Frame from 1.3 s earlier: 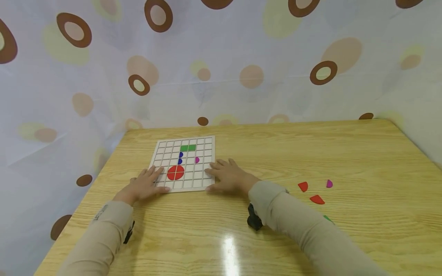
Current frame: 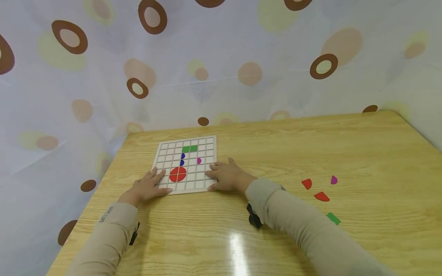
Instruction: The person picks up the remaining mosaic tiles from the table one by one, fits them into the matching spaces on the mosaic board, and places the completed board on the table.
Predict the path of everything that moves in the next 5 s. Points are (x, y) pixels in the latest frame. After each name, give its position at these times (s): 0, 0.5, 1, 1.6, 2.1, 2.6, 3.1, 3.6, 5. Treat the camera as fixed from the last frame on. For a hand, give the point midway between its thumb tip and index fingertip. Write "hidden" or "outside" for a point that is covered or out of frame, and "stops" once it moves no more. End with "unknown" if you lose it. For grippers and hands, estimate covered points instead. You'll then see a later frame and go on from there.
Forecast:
white grid mosaic board: (185, 164) (187, 166) (192, 168) (201, 171) (211, 174) (221, 177) (228, 180) (234, 182) (235, 183)
left hand: (175, 177) (178, 178) (182, 181) (191, 186) (199, 190) (208, 194) (213, 198) (217, 201) unknown

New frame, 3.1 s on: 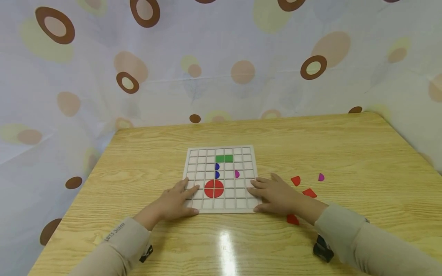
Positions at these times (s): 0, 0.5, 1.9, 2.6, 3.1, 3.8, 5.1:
right hand: (254, 197) (261, 200) (275, 195) (295, 190) (310, 190) stops

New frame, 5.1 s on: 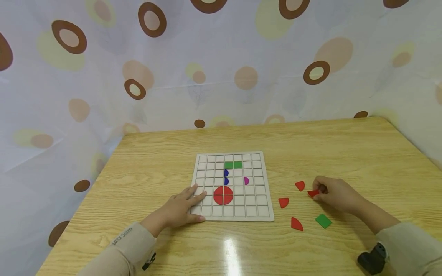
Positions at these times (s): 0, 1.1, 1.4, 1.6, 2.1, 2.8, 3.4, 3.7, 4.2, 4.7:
red quarter-circle tile: (314, 193) (291, 187) (285, 188) (281, 189) (271, 194) (259, 196) (253, 199) stops
right hand: (315, 193) (293, 186) (288, 188) (285, 188) (275, 191) (263, 193) (257, 194) (255, 195) stops

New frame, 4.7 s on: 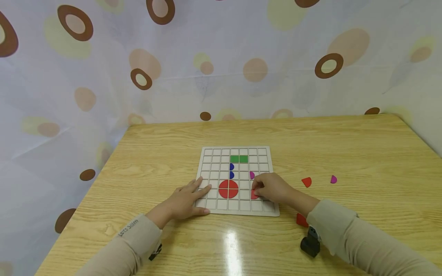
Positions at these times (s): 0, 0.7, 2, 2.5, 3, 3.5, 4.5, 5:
right hand: (257, 190) (257, 190) (263, 188) (275, 190) (286, 197) (296, 203) (299, 215) (299, 216)

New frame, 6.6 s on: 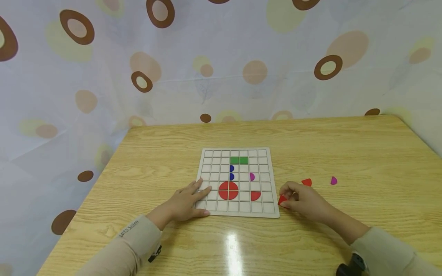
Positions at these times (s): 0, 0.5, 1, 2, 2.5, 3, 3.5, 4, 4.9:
red quarter-circle tile: (282, 200) (273, 199) (264, 195) (252, 190) (249, 189) (245, 188) (245, 187) (245, 190) (246, 195)
right hand: (282, 197) (273, 195) (267, 191) (256, 187) (252, 187) (249, 184) (249, 185) (249, 185) (247, 190)

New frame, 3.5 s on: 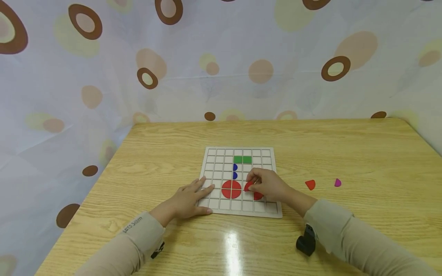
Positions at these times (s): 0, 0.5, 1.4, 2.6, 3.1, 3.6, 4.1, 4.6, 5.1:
right hand: (252, 184) (252, 185) (250, 190) (251, 189) (257, 188) (270, 187) (286, 189) (291, 196) (292, 197)

